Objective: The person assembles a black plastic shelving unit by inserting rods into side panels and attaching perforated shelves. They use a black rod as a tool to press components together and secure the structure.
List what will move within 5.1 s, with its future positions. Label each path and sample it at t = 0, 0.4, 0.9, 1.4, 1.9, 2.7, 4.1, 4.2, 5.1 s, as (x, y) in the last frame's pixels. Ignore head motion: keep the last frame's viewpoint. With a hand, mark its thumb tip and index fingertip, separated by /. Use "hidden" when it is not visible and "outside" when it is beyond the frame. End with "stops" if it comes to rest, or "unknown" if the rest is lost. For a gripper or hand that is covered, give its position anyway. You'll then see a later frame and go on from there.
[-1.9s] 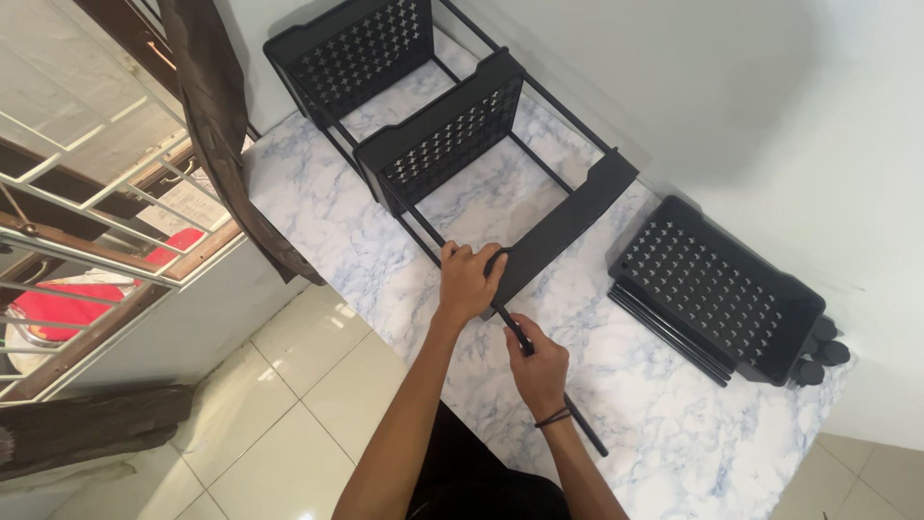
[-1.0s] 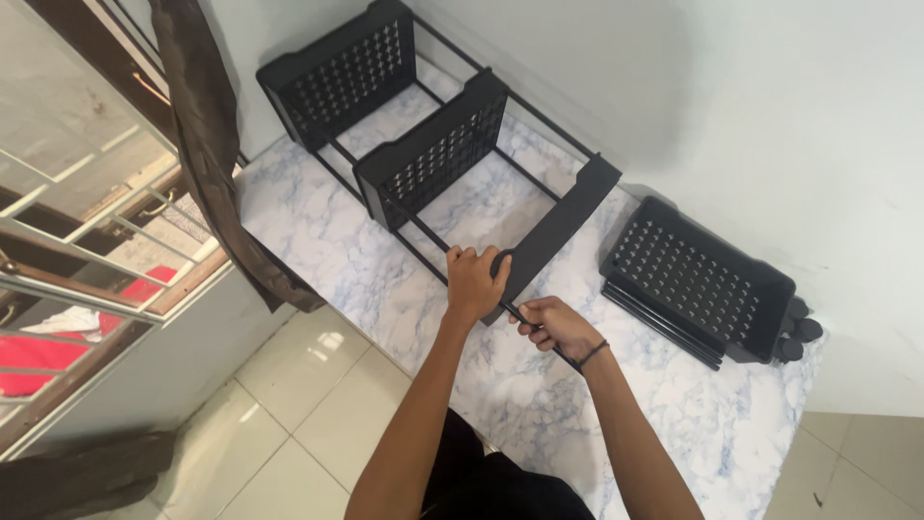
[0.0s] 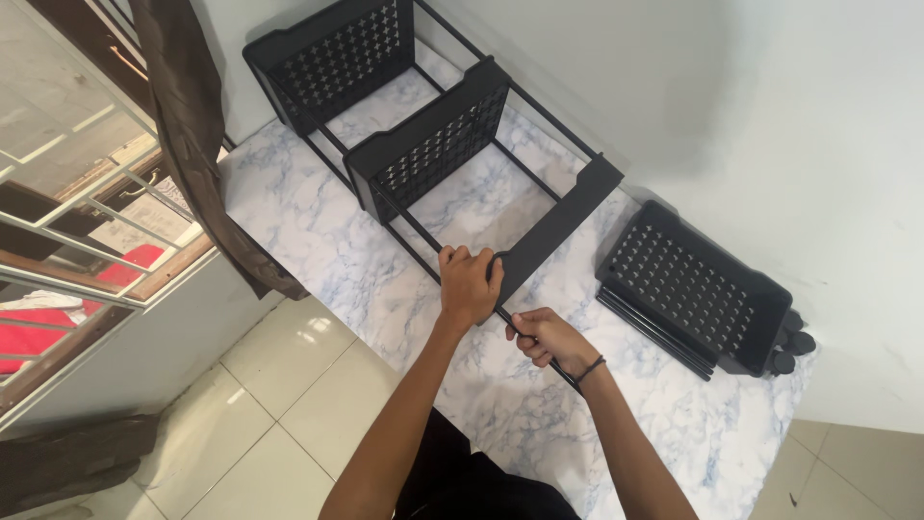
left hand: (500, 259)/(493, 267) (499, 259)/(492, 268) (498, 256)/(492, 263) (498, 255)/(492, 263) (494, 259)/(492, 253) (501, 252)/(492, 253) (496, 248)/(485, 254) (494, 249)/(485, 255) (486, 246)/(482, 251)
right hand: (514, 314)/(514, 339) (503, 324)/(513, 315) (510, 306)/(510, 325) (508, 315)/(514, 296) (504, 309)/(504, 315) (506, 305)/(509, 297) (500, 313)/(506, 306) (499, 312)/(504, 305) (499, 313)/(498, 301)

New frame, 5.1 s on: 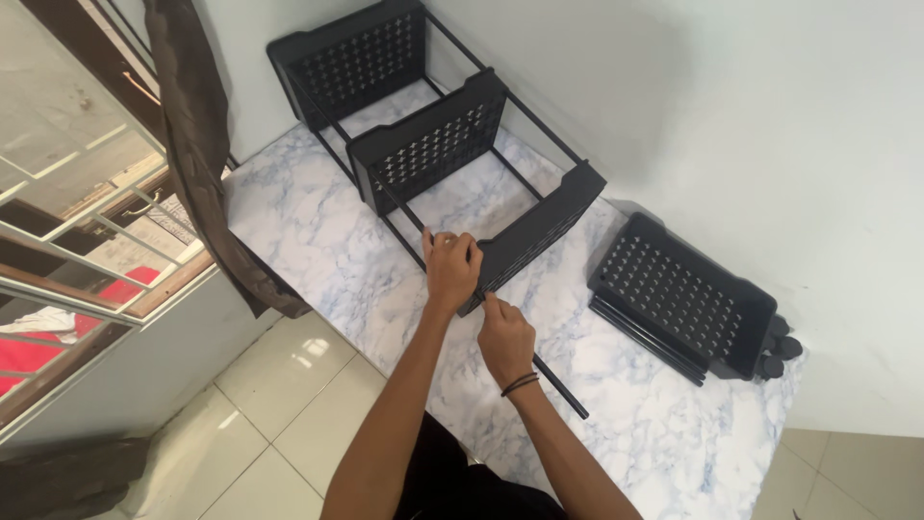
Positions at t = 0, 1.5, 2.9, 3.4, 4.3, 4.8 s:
black three-tier shelving unit: (427, 142) (434, 133) (433, 126) (435, 126) (434, 122) (437, 119)
black rod: (533, 355) (531, 354) (528, 347) (534, 347) (540, 338) (547, 332)
left hand: (476, 242)/(473, 247) (472, 239)/(469, 253) (472, 237)/(473, 243) (473, 233)/(473, 242) (479, 228)/(477, 243) (486, 226)/(482, 243)
right hand: (488, 306)/(487, 295) (480, 300)/(485, 304) (490, 283)/(492, 304) (488, 297)/(494, 295) (495, 286)/(499, 288) (497, 285)/(504, 280)

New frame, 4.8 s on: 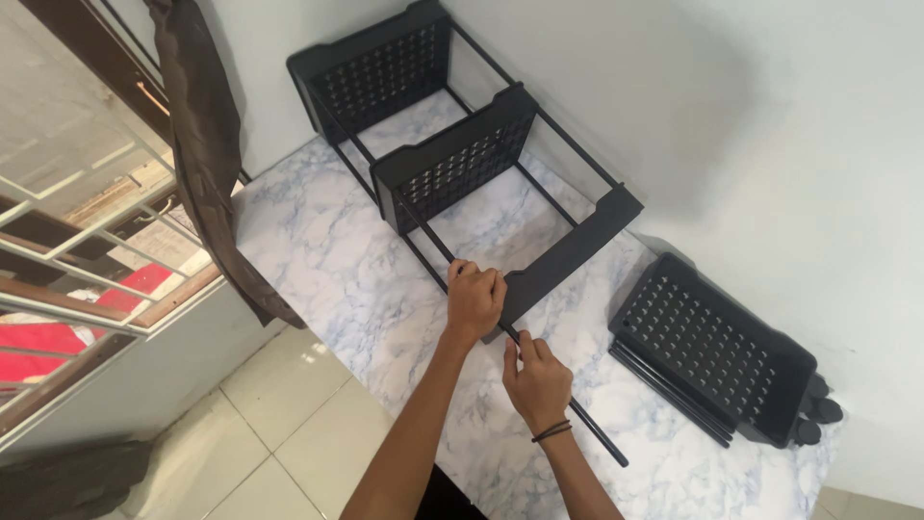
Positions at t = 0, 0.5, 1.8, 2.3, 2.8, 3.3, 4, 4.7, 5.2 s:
black three-tier shelving unit: (453, 159) (449, 146) (452, 145) (451, 152) (448, 138) (449, 152) (454, 146) (460, 158) (437, 181)
black rod: (564, 396) (584, 356) (592, 353) (593, 366) (583, 356) (592, 351) (583, 370) (587, 380) (598, 393)
left hand: (502, 274)/(497, 292) (515, 252)/(510, 267) (519, 250)/(514, 261) (522, 256)/(516, 274) (514, 250)/(511, 263) (526, 259)/(512, 268) (518, 269)/(505, 265) (521, 274)/(509, 280) (519, 292)/(508, 297)
right hand: (511, 340)/(519, 334) (530, 310)/(539, 304) (534, 292)/(531, 308) (536, 323)/(539, 317) (531, 300)/(537, 320) (533, 303)/(535, 303) (520, 315)/(529, 309) (530, 335)/(535, 321) (543, 351)/(546, 333)

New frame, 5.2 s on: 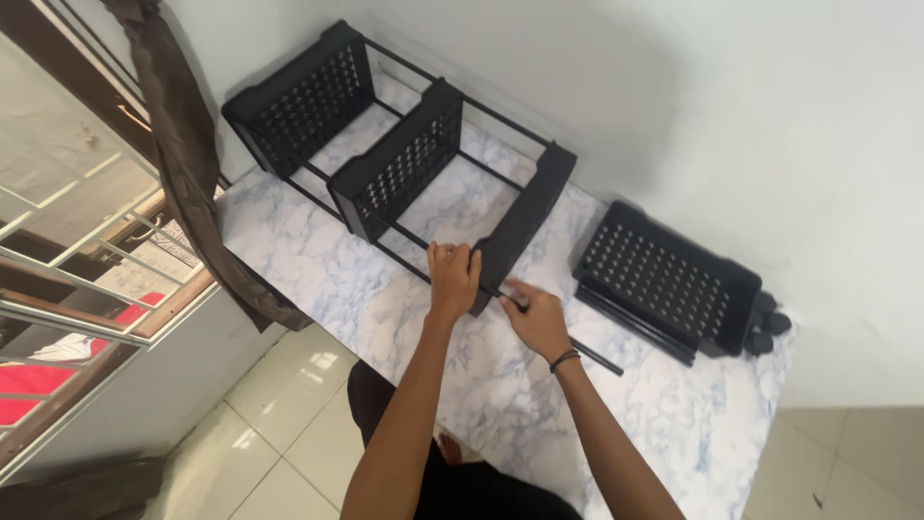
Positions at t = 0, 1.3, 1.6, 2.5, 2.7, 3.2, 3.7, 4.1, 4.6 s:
black three-tier shelving unit: (396, 162) (398, 159) (393, 159) (392, 161) (393, 160) (404, 170) (388, 185) (398, 194) (407, 210)
black rod: (554, 332) (551, 335) (550, 331) (550, 328) (543, 330) (451, 400) (394, 433) (318, 459) (232, 464)
left hand: (478, 253)/(470, 260) (475, 254)/(467, 263) (476, 254)/(468, 261) (478, 253)/(469, 258) (473, 253)/(465, 259) (409, 278)/(393, 271) (384, 376)/(368, 360) (322, 391)/(312, 377) (261, 388)/(251, 373)
right hand: (503, 301)/(506, 287) (569, 359)/(575, 346) (571, 354)/(573, 351) (548, 331)/(551, 324) (537, 339)/(534, 321) (450, 423)/(446, 376) (462, 287)/(458, 266) (432, 313)/(446, 311) (400, 349)/(410, 346)

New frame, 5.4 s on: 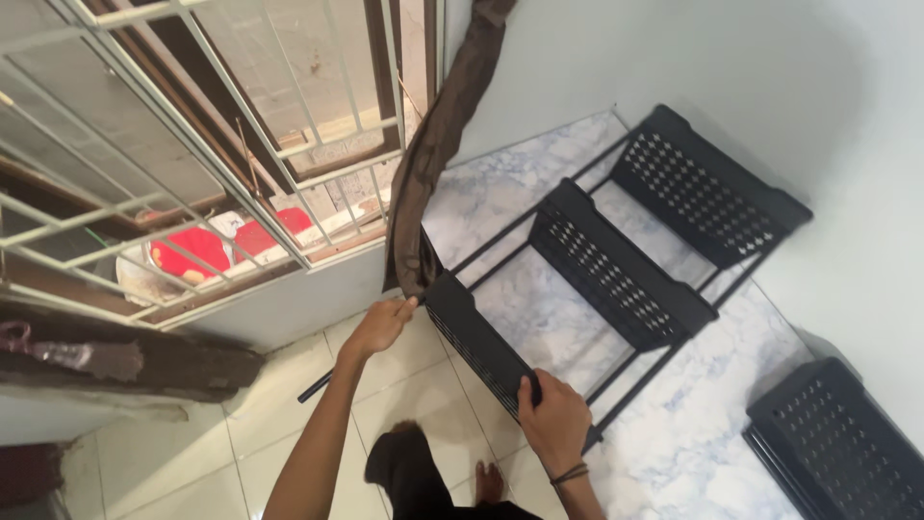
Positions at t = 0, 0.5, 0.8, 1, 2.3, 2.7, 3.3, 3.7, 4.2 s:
black three-tier shelving unit: (622, 266) (599, 237) (594, 241) (593, 241) (599, 239) (600, 242) (605, 245) stops
black rod: (361, 350) (372, 325) (376, 307) (380, 305) (390, 296) stops
left hand: (415, 297)/(401, 321) (427, 291)/(424, 281) (430, 274)/(422, 274) (437, 268)/(425, 279) (447, 262)/(435, 274) (448, 252)/(432, 273) (448, 261)/(438, 263) (456, 253)/(448, 266) (445, 268)/(437, 263)
right hand: (528, 375)/(536, 371) (513, 331)/(527, 320) (480, 273)/(489, 291) (482, 272)/(492, 291) (483, 271)/(497, 265) (483, 267)/(497, 263) (485, 269)/(497, 271) stops

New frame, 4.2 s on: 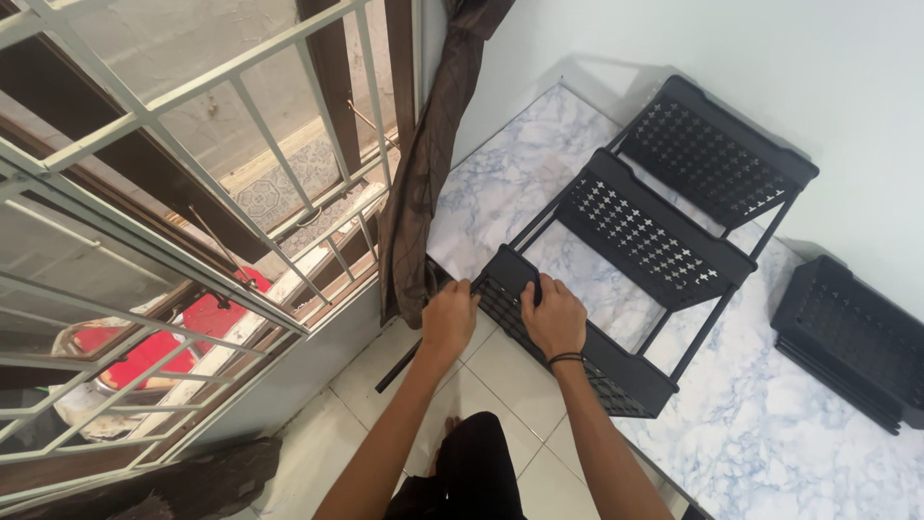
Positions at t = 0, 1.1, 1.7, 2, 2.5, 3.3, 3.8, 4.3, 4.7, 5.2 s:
left hand: (480, 296)/(468, 292) (484, 283)/(471, 288) (482, 279)/(468, 293) (478, 266)/(463, 294) (478, 294)/(465, 284) (477, 264)/(474, 281) (471, 291)/(461, 289) (474, 270)/(465, 297) (464, 297)/(464, 279) (480, 280)/(469, 278)

